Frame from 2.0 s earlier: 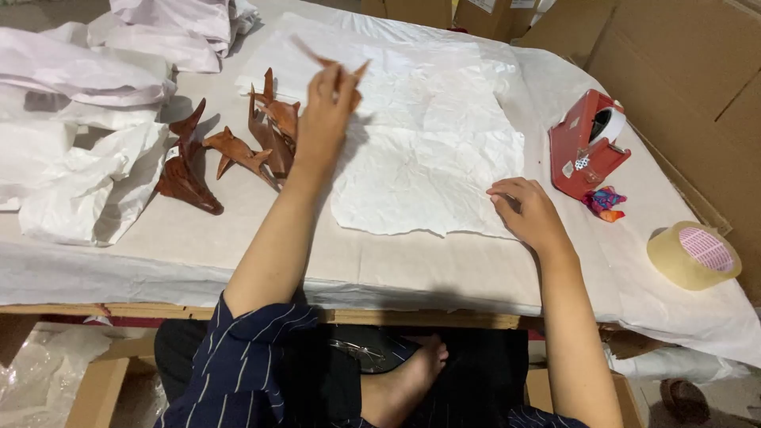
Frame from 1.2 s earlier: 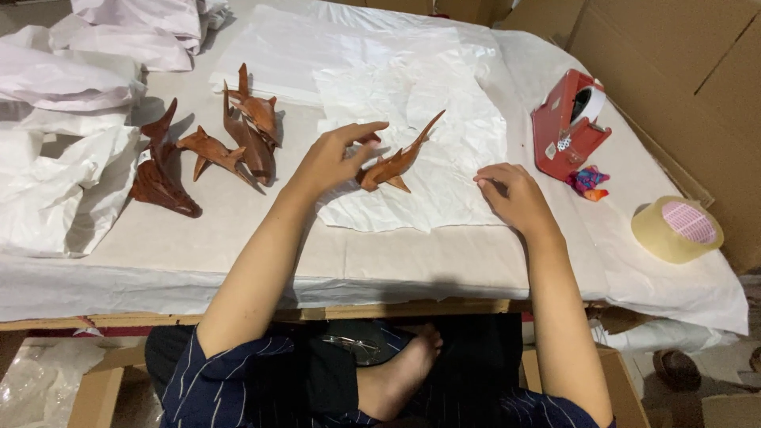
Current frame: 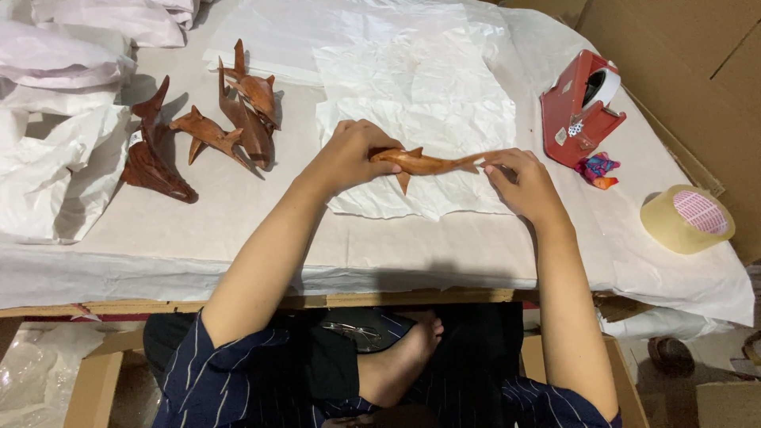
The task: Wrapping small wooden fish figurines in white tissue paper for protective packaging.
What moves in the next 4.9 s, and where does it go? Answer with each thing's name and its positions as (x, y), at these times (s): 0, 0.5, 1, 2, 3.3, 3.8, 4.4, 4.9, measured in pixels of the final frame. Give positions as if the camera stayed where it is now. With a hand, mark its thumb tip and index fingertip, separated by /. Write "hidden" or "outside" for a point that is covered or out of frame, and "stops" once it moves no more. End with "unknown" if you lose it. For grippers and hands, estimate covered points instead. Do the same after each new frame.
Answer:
crumpled white tissue sheet: (416, 163) (416, 163) (416, 163) (421, 142) (412, 149) stops
left hand: (402, 173)/(404, 149) (399, 164)/(402, 144) (341, 131)/(346, 124) (392, 204)/(393, 189) (378, 164)/(378, 159) (378, 169)/(378, 156) (372, 171)/(393, 168) (387, 175)/(403, 171)
right hand: (488, 168)/(483, 166) (488, 169)/(482, 165) (479, 171)/(483, 166) (458, 179)/(458, 175) (438, 169)/(446, 166) (439, 172)/(446, 169) (443, 172)/(443, 164) (453, 154)/(445, 154)

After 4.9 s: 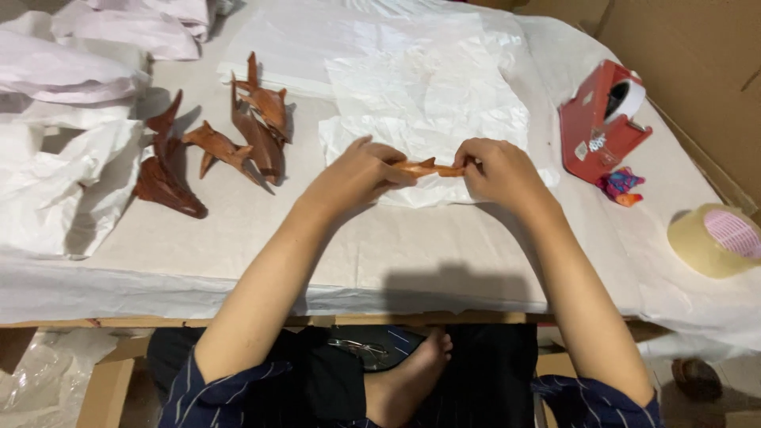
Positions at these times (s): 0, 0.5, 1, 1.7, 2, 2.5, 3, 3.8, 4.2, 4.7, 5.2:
wooden hammerhead shark figurine: (433, 170) (433, 167) (437, 164) (426, 164) (424, 168) (439, 171) (440, 207) (433, 205) (435, 203) (434, 219) (434, 219)
crumpled white tissue sheet: (430, 160) (430, 156) (422, 156) (428, 174) (430, 180) (437, 183) (433, 215) (439, 232) (445, 235) (432, 231) (429, 229)
left hand: (399, 189)/(416, 184) (393, 184)/(399, 187) (394, 181)/(418, 168) (410, 180)/(416, 165) (419, 189)/(418, 158) (408, 183)/(411, 160) (422, 180)/(432, 177) (424, 190)/(441, 185) (423, 188)/(442, 184) (424, 196)/(443, 187) (425, 197)/(444, 187)
right hand: (467, 167)/(459, 168) (415, 135)/(419, 120) (432, 141)/(439, 133) (424, 174)/(426, 156) (426, 175)/(429, 155) (480, 180)/(483, 160) (490, 263)/(477, 237) (493, 348)/(483, 340) (507, 324)/(577, 233) (458, 329)/(431, 319) (456, 324)/(429, 318)

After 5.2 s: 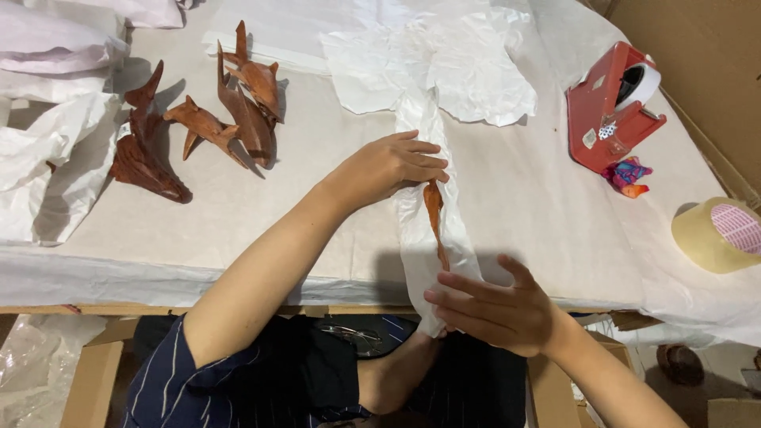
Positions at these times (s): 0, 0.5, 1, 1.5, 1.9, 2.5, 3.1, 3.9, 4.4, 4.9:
crumpled white tissue sheet: (430, 220) (427, 208) (433, 222) (431, 219) (426, 215) (425, 218) (425, 206) (421, 203) (421, 200) (423, 195)
left hand: (425, 185)/(446, 175) (424, 183)/(445, 173) (423, 175)/(445, 179) (428, 179)/(450, 172) (423, 175)/(449, 164) (421, 172)/(447, 166) (424, 176)/(447, 171) (421, 176)/(447, 172) (416, 166)/(455, 151) (423, 289)/(418, 264)
right hand: (457, 321)/(429, 313) (460, 281)/(446, 279) (478, 363)/(570, 277) (468, 287)/(446, 272) (468, 281)/(442, 267) (454, 326)/(417, 291) (438, 277)/(438, 263) (429, 272)/(436, 275) (430, 267)/(435, 274) (432, 266)/(437, 273)

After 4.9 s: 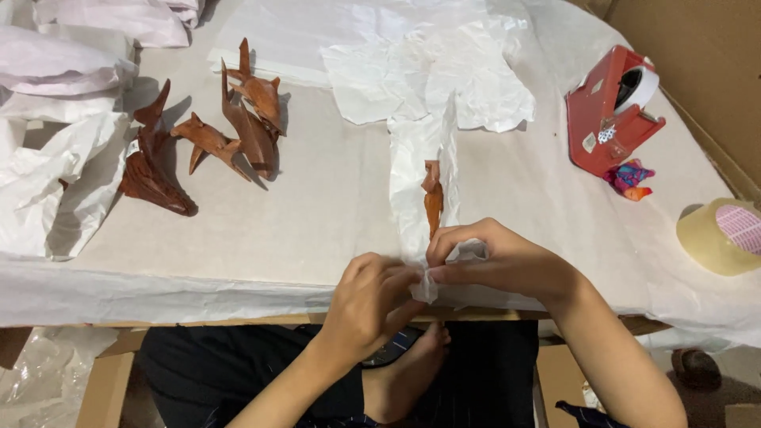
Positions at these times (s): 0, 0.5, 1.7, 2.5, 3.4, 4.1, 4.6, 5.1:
wooden hammerhead shark figurine: (433, 204) (435, 210) (433, 218) (425, 222) (432, 223) (431, 223) (430, 212) (428, 208)
crumpled white tissue sheet: (421, 204) hidden (443, 237) (433, 242) (440, 252) (437, 256) (449, 231) (454, 225)
left hand: (423, 297)/(418, 273) (440, 322)/(417, 309) (423, 178)/(415, 150) (441, 176)/(426, 120) (449, 206)/(433, 131) (448, 201)/(450, 172) (433, 201)/(406, 110) (422, 201)/(426, 156)
right hand: (431, 275)/(436, 281) (510, 284)/(439, 294) (441, 157)/(459, 149) (437, 171)/(448, 146) (439, 182)/(428, 166) (462, 207)/(426, 183) (487, 149)/(500, 116) (476, 163)/(457, 188)

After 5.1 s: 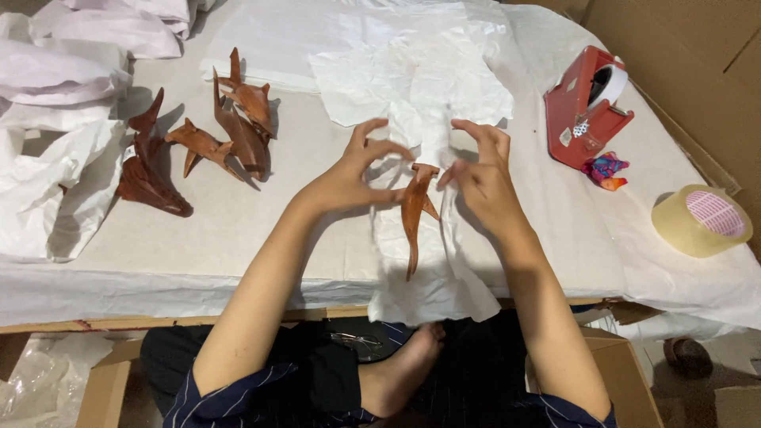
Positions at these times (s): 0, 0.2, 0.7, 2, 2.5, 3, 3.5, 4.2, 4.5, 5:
wooden hammerhead shark figurine: (414, 208) (414, 208) (405, 198) (319, 112) (310, 101) (345, 131) (338, 134) (322, 130) (290, 135) (240, 287)
crumpled white tissue sheet: (428, 214) (433, 213) (487, 24) stops
crumpled white tissue sheet: (411, 74) (411, 74) (411, 74) (401, 69) (504, 19) outside (562, 39) stops
large smooth tissue sheet: (312, 40) (312, 40) (312, 40) (312, 40) (312, 40) (312, 40) (321, 7) outside (406, 48) (397, 172)
left hand: (406, 199)/(408, 156) (373, 187)/(379, 177) (420, 204)/(419, 174) (331, 108)/(326, 83) (320, 92)/(309, 64) (357, 128)/(362, 105) (352, 132)/(345, 111) (331, 120)/(329, 100) (302, 116)/(299, 89) (238, 280)/(209, 233)
right hand: (454, 161)/(439, 185) (453, 178)/(458, 177) (447, 189)/(445, 168) (396, 116)/(400, 89) (537, 14)/(542, 5) (540, 24)/(537, 6) (387, 100)/(385, 93) outside (498, 217)/(477, 197) (423, 313)/(399, 241)

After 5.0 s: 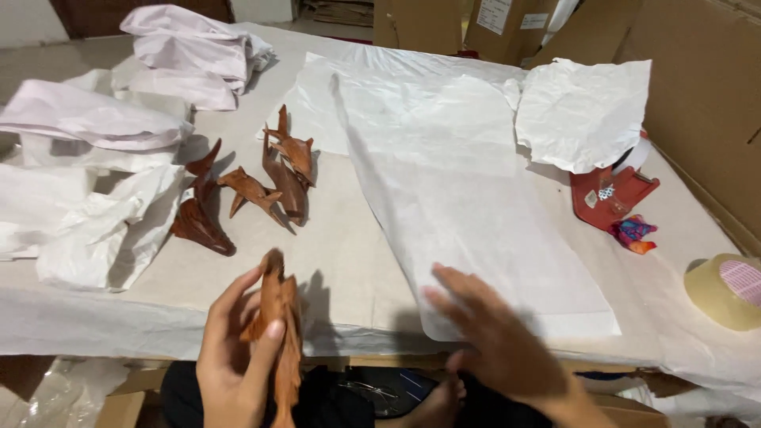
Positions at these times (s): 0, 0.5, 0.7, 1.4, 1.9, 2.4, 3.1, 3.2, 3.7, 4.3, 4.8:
wooden hammerhead shark figurine: (279, 327) (317, 371) (362, 363) (465, 206) (440, 206) (433, 209) (443, 215) (444, 214) (456, 191) (432, 204) (430, 202)
left hand: (279, 320)/(256, 273) (323, 371)/(264, 321) (371, 362)/(324, 319) (316, 275)/(300, 247) (313, 270)/(302, 249) (302, 275)/(305, 258) (306, 276)/(311, 263) (304, 276)/(311, 264) (306, 277)/(314, 265) (305, 278)/(315, 266) (301, 274)/(309, 261)
right hand: (450, 366)/(427, 291) outside/(378, 369) (394, 402)/(372, 361) (499, 250)/(491, 212) (461, 221)/(457, 205) (462, 212)/(457, 201) (494, 237)/(483, 200) (493, 235)/(478, 209) (503, 201)/(495, 192) (470, 206)/(465, 198) (463, 218)/(453, 193)

